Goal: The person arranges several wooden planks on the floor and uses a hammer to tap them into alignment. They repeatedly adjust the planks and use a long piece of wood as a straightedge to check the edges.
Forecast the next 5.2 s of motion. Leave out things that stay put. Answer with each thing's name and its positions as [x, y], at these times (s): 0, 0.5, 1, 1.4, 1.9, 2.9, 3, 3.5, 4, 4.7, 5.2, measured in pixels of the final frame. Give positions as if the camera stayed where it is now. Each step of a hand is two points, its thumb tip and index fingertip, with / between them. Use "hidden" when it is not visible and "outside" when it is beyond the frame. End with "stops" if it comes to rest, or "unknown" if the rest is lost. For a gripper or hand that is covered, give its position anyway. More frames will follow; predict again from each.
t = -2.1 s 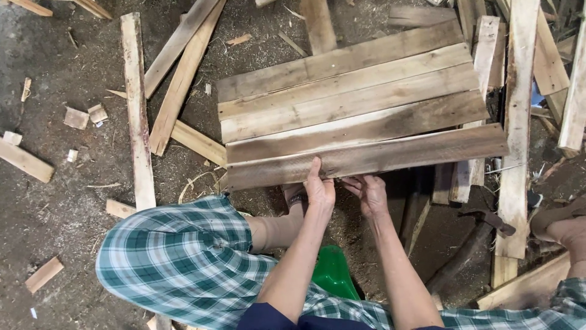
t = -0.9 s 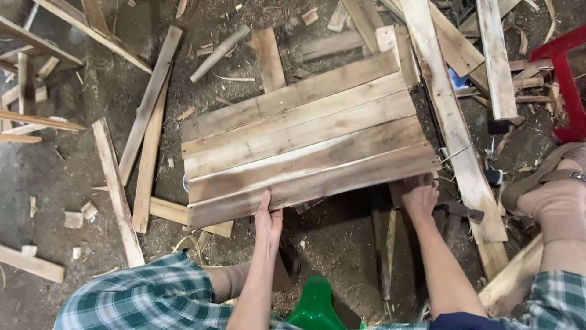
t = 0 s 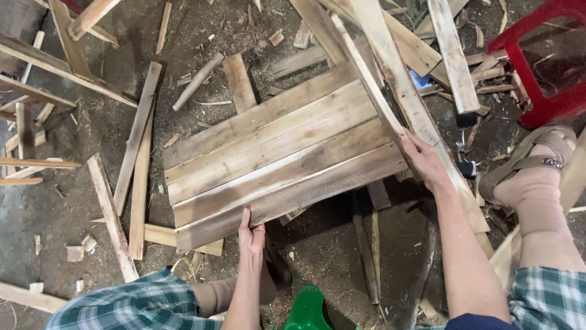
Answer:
pale straightedge plank: [374, 93] [389, 104] [375, 97] stops

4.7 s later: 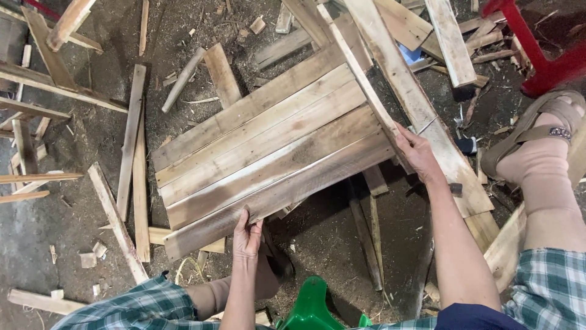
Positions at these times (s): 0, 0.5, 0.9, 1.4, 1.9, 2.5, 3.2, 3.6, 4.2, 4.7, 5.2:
pale straightedge plank: [363, 82] [362, 84] [361, 91] [360, 90] [360, 86] [363, 77] [362, 82] [359, 85] [354, 87] [371, 82] [361, 97]
left hand: [244, 212]/[244, 208] [244, 211]/[245, 207] [249, 208]/[249, 204] [251, 209]/[250, 205] [252, 210]/[249, 205] [252, 208]/[251, 204] [256, 206]/[255, 203] [258, 200]/[258, 201] [260, 205]/[266, 200] [257, 206]/[262, 202] [264, 205]/[262, 203]
right hand: [398, 136]/[395, 125] [397, 137]/[395, 126] [399, 136]/[397, 123] [398, 135]/[397, 123] [398, 137]/[396, 125] [399, 136]/[397, 124] [400, 135]/[398, 122] [403, 132]/[402, 120] [404, 133]/[408, 119] [426, 136]/[428, 116] [353, 202]/[369, 194]

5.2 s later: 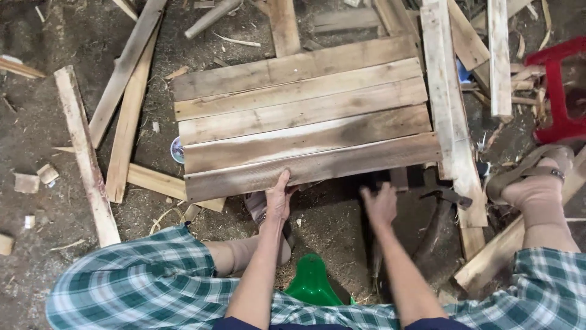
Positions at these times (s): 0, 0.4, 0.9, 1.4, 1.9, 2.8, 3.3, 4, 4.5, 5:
claw hammer: [434, 229] [434, 229] [434, 229] [445, 239] [440, 225] [353, 216] [346, 209] [344, 202] [345, 206] [348, 207]
long-handled dark machete: [374, 240] [371, 210] [396, 219] [335, 233] stops
left hand: [289, 171]/[283, 169] [292, 170]/[288, 166] [294, 168]/[287, 166] [295, 173]/[295, 169] [296, 170]/[289, 169] [301, 171]/[296, 170] [302, 169]/[295, 166] stops
right hand: [363, 191]/[380, 188] [370, 202]/[383, 196] [408, 198]/[411, 200] [438, 227]/[462, 229] [482, 180]/[489, 183] [342, 199]/[347, 198] [335, 193]/[342, 194] [334, 197]/[342, 195] [335, 195]/[340, 193] [339, 198]/[342, 182]

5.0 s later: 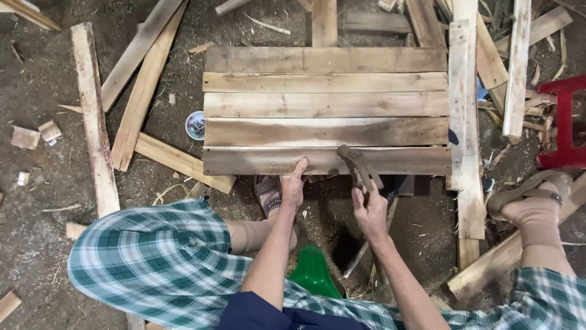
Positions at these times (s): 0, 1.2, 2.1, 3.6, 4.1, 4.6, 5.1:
claw hammer: [369, 197] [378, 198] [370, 197] [365, 200] [420, 216] [402, 253] [396, 243]
left hand: [309, 160]/[301, 156] [305, 161]/[293, 156] [323, 168]/[315, 169] [311, 160]/[300, 159] [310, 155]/[297, 159] [314, 150]/[304, 155] [314, 154]/[312, 154]
right hand: [354, 190]/[359, 176] [369, 181]/[369, 190] [362, 184]/[363, 192] [353, 188]/[357, 178] [434, 187]/[428, 191] [428, 226]/[425, 235] [442, 208]/[449, 207]

